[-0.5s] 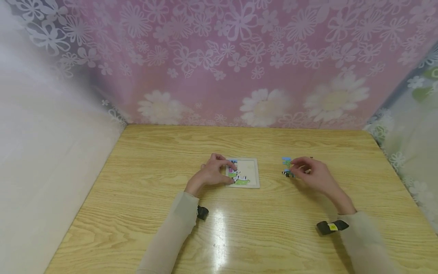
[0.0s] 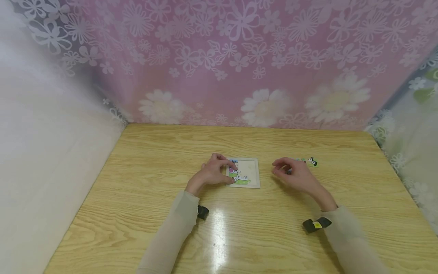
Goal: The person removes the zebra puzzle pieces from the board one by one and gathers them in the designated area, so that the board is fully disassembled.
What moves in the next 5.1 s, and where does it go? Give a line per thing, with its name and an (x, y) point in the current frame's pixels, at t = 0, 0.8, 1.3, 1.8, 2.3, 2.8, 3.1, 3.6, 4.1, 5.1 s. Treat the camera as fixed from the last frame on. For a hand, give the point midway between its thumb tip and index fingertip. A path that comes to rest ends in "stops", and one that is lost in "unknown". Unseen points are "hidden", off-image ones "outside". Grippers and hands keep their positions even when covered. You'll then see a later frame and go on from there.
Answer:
green and white zebra legs puzzle piece: (242, 180) (242, 180) (242, 180) (242, 180) (244, 180) (252, 175) (260, 175) (280, 172) (298, 173) (318, 174)
right hand: (277, 169) (253, 176) (249, 180) (250, 180) (251, 181) (260, 175) (269, 174) (288, 172) (306, 171) (325, 172)

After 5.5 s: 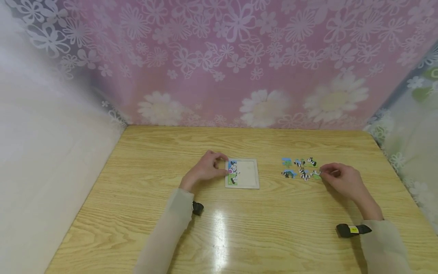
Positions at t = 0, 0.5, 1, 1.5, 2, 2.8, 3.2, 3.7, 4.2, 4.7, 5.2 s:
blue zebra head puzzle piece: (233, 164) (233, 164) (233, 164) (233, 164) (233, 164) (232, 164) (232, 164) (232, 163) (233, 162) (247, 162) (262, 170)
right hand: (323, 171) (299, 164) (275, 164) (257, 166) (245, 167) (240, 168) (240, 167) (240, 165) (242, 164) (255, 164) (270, 171)

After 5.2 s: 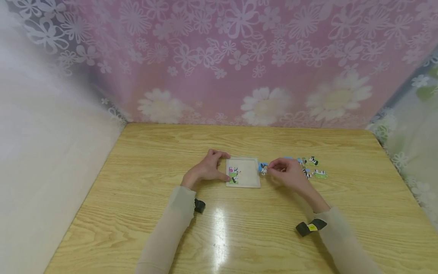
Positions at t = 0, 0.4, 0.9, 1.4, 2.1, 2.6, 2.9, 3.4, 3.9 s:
blue zebra head puzzle piece: (264, 169) (279, 175) (291, 183) stops
right hand: (271, 170) (287, 177) (300, 184) (301, 185) (279, 171) (261, 167) (252, 167) (244, 168) (241, 170)

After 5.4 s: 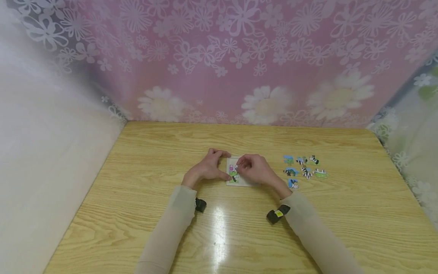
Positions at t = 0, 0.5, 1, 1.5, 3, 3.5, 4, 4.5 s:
pink zebra muzzle puzzle piece: (234, 169) (244, 164) (268, 166) (286, 172) (309, 184) stops
right hand: (242, 168) (251, 163) (275, 165) (294, 172) (316, 181) (306, 175) (285, 172) (266, 171)

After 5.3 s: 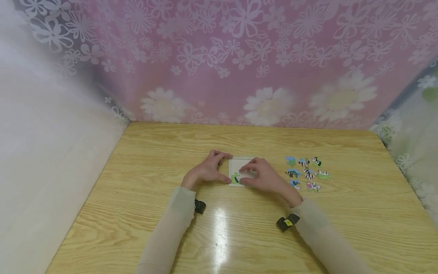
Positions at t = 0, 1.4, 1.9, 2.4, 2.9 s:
green corner puzzle piece with hoof: (236, 178) (245, 175) (264, 172) (283, 172) (299, 176)
right hand: (245, 177) (253, 173) (272, 170) (290, 171) (308, 175)

